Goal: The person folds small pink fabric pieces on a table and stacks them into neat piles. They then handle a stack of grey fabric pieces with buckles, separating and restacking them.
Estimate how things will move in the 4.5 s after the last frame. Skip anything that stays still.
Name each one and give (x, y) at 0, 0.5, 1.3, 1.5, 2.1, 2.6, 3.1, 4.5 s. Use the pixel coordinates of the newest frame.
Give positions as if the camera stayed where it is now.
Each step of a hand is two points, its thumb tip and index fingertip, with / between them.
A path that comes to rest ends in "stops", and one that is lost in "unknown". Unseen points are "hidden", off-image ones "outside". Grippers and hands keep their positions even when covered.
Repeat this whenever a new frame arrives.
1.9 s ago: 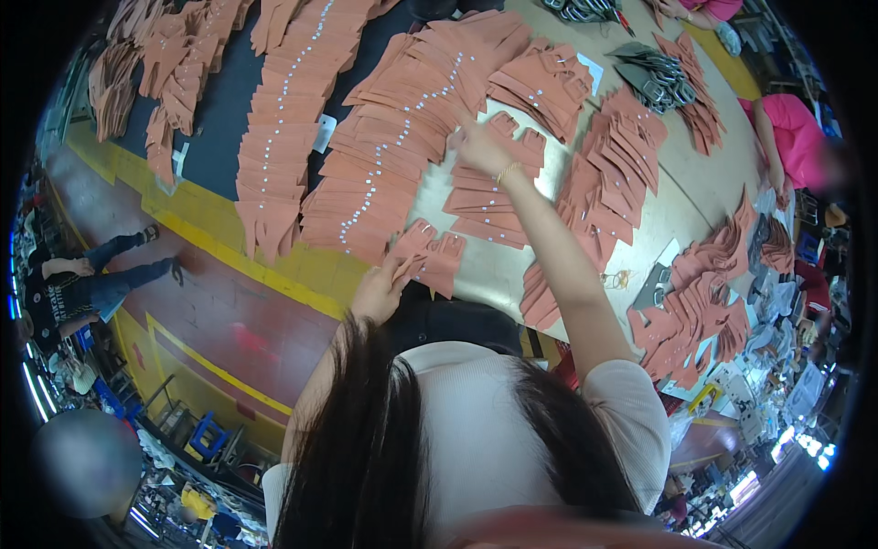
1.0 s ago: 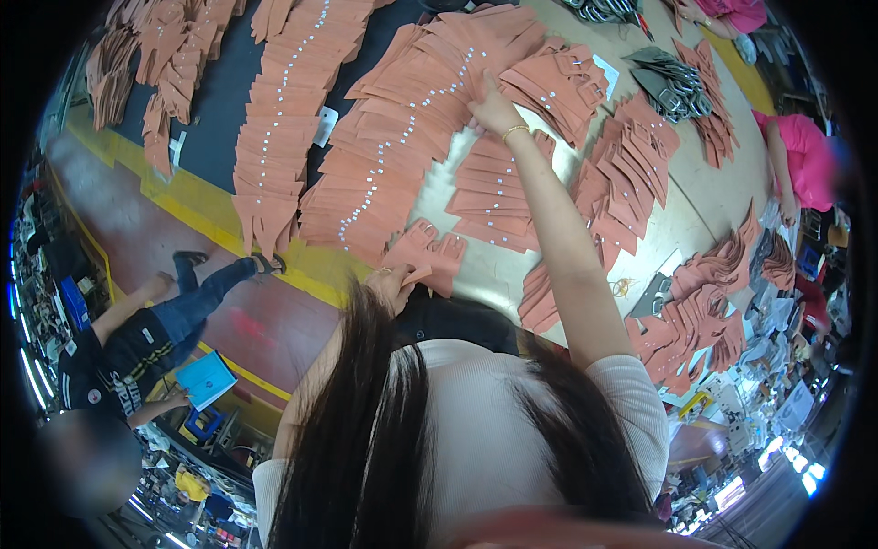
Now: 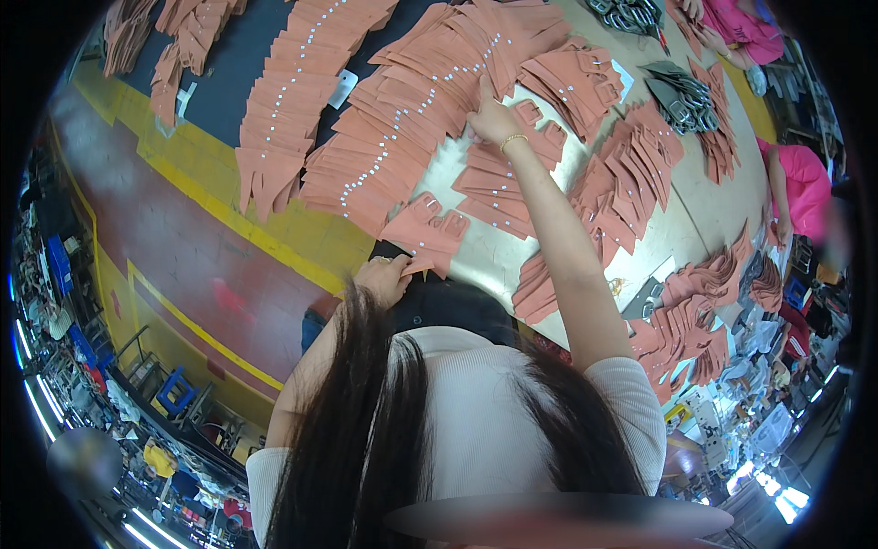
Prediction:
pair of pink buckle straps: (417, 265) (417, 270) (416, 271) (416, 272) (416, 274) (414, 277) (400, 269) (387, 58)
left hand: (407, 275)/(406, 263) (408, 281)/(405, 269) (406, 284)/(402, 272) (406, 284)/(403, 271) (405, 286)/(401, 273) (406, 287)/(399, 276) (396, 273)/(396, 267) (375, 54)/(396, 55)
right hand: (473, 118)/(489, 83) (460, 130)/(474, 91) (442, 147)/(452, 106) (442, 148)/(450, 107) (440, 155)/(444, 115) (431, 158)/(436, 117) (416, 138)/(417, 118) (421, 123)/(426, 121)

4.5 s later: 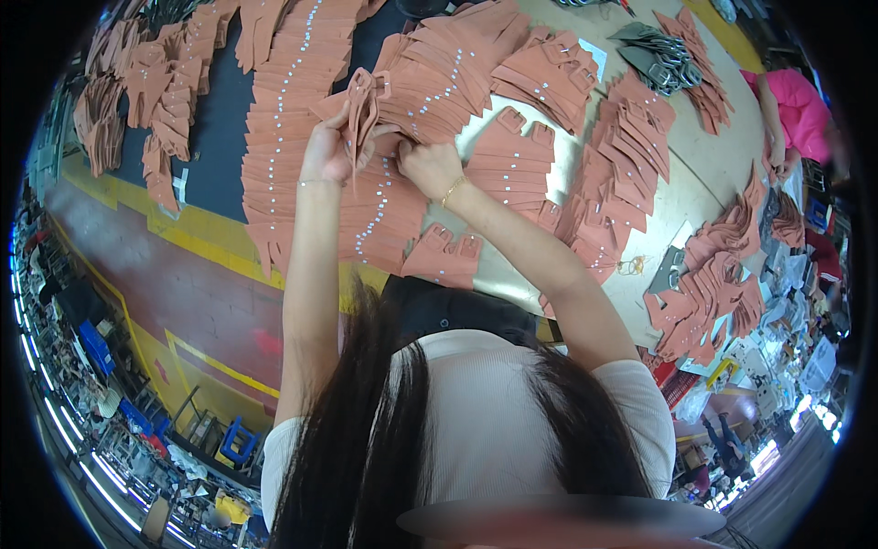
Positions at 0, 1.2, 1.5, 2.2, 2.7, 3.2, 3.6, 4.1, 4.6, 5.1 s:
pair of pink buckle straps: (358, 107) (383, 116) (405, 166) (581, 231) (714, 192) hidden hidden hidden hidden hidden
pink forked fabric piece: (388, 136) (403, 208) (564, 207) (620, 220) (730, 190) (686, 178) (696, 183) stops
pair of pink buckle straps: (641, 99) (641, 99) (641, 99) (641, 99) (641, 99) (641, 99) (641, 99) (637, 123) (638, 149) (645, 172)
left hand: (345, 106)/(365, 102) (365, 102)/(380, 100) (398, 165)/(411, 155) (595, 221)/(597, 208) (674, 292)/(677, 289) (736, 418)/(779, 425) (641, 486)/(708, 469) (449, 181)/(458, 177) (469, 192)/(475, 188) (496, 168)/(497, 171)
right hand: (410, 159)/(414, 155) (429, 243)/(440, 240) (587, 239)/(592, 226) (567, 279)/(562, 261) (721, 208)/(723, 197) (688, 196)/(673, 199) (658, 143)/(658, 155) (663, 138)/(669, 140) (664, 176)/(665, 168) (667, 179)/(669, 175)

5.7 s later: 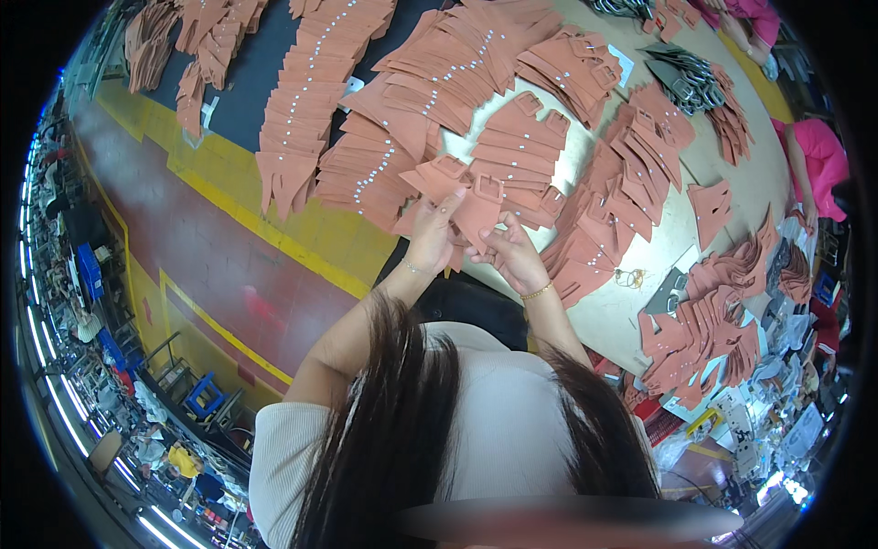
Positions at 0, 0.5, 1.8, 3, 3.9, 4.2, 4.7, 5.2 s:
pair of pink buckle straps: (464, 192) (422, 190) (418, 128) (723, 230) hidden hidden hidden hidden
pink forked fabric piece: hidden hidden (515, 3) (726, 225) (715, 205) (712, 211) stops
left hand: (456, 192)/(458, 183) (428, 193)/(423, 178) (417, 131)/(424, 129) (615, 216)/(616, 196) (483, 196)/(486, 190) (479, 187)/(484, 185) (479, 144)/(488, 145) (483, 168)/(492, 171)
right hand: (485, 229)/(487, 222) (455, 236)/(459, 239) (506, 34)/(512, 34) (705, 233)/(709, 218) (712, 202)/(699, 201) (653, 156)/(671, 158) stops

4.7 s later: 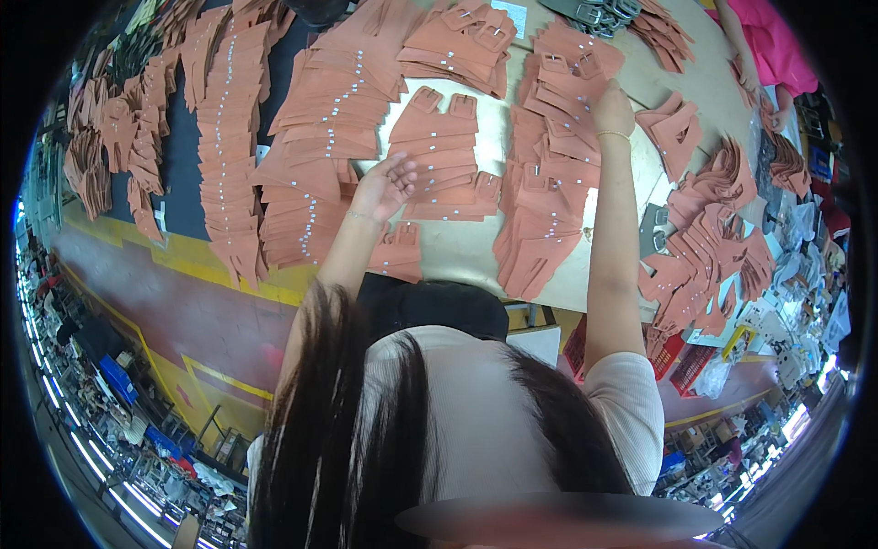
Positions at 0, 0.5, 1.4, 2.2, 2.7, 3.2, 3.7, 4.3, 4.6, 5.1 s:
pair of pink buckle straps: (571, 75) (572, 82) (391, 198) (365, 200) (367, 227) (373, 237) (370, 246) (342, 252) (286, 200) (307, 151)
left hand: (395, 159)/(405, 156) (409, 179)/(420, 178) (374, 203)/(385, 193) (367, 213)/(353, 203) (373, 231)/(365, 206) (376, 243)/(375, 223) (375, 251)/(378, 239) (334, 259)/(338, 248) (274, 201)/(286, 177) (292, 153)/(304, 136)
right hand: (585, 100)/(607, 90) (585, 99)/(608, 89) (431, 197)/(429, 199) (416, 123)/(416, 103) (376, 120)/(385, 82) (365, 142)/(374, 101) (363, 163)/(368, 121) (351, 185)/(342, 160) (346, 179)/(342, 154) (353, 173)/(351, 157)

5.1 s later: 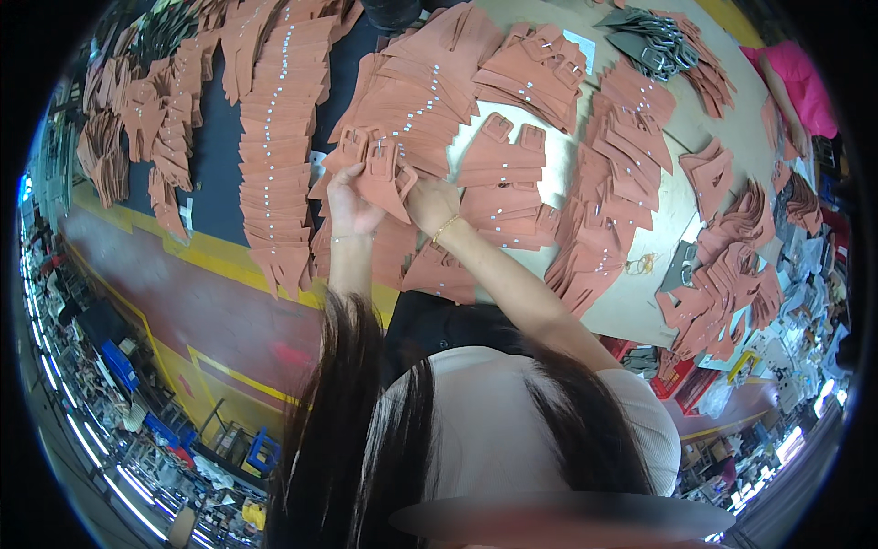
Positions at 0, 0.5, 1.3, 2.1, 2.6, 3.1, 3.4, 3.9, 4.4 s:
pair of pink buckle straps: (372, 165) (362, 136) (380, 130) (375, 108) (397, 173) (484, 189) (507, 202) (663, 211) hidden
pink forked fabric piece: hidden hidden (418, 153) (429, 171) (573, 256) (547, 217) (555, 205) (711, 220) (706, 175)
left hand: (357, 166)/(368, 148) (345, 130)/(358, 117) (371, 121)/(377, 112) (362, 99)/(373, 92) (394, 165)/(397, 159) (481, 222)/(492, 220) (509, 194)/(508, 173) (601, 225)/(603, 208) (442, 236)/(445, 231)
right hand: (413, 191)/(412, 173) (409, 168)/(412, 165) (404, 170)/(404, 161) (420, 198)/(419, 178) (571, 257)/(571, 255) (509, 242)/(521, 215) (509, 286)/(520, 258) (683, 231)/(681, 210) (704, 193)/(699, 191)

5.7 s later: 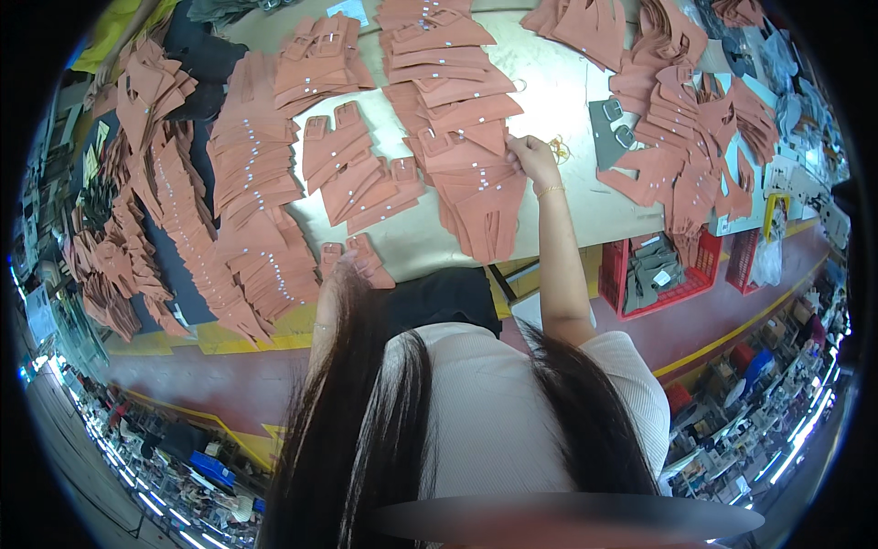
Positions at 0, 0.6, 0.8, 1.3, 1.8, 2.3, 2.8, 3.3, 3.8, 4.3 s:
pair of pink buckle straps: (468, 93) (456, 88) (457, 87) (458, 84) (407, 113) (374, 133) (327, 269) (257, 345) (252, 324) (261, 246)
pink forked fabric piece: (254, 233) (254, 233) (254, 233) (254, 233) (254, 233) (254, 233) (254, 233) (254, 233) (235, 264) (278, 219)
left hand: (347, 257)/(354, 251) (348, 259)/(359, 253) (346, 263)/(356, 255) (339, 262)/(349, 258) (378, 226)/(390, 221) (386, 214)/(386, 211) (317, 281)/(319, 265) (257, 351)/(247, 344) (253, 336)/(252, 326) (294, 268)/(292, 247)
right hand: (508, 136)/(512, 151) (477, 93)/(478, 81) (472, 88)/(475, 79) (478, 58)/(476, 65) (446, 107)/(438, 105) (401, 154)/(391, 150) (361, 274)/(362, 275) (261, 241)/(260, 252) (249, 270)/(256, 281) (303, 261)/(302, 273)

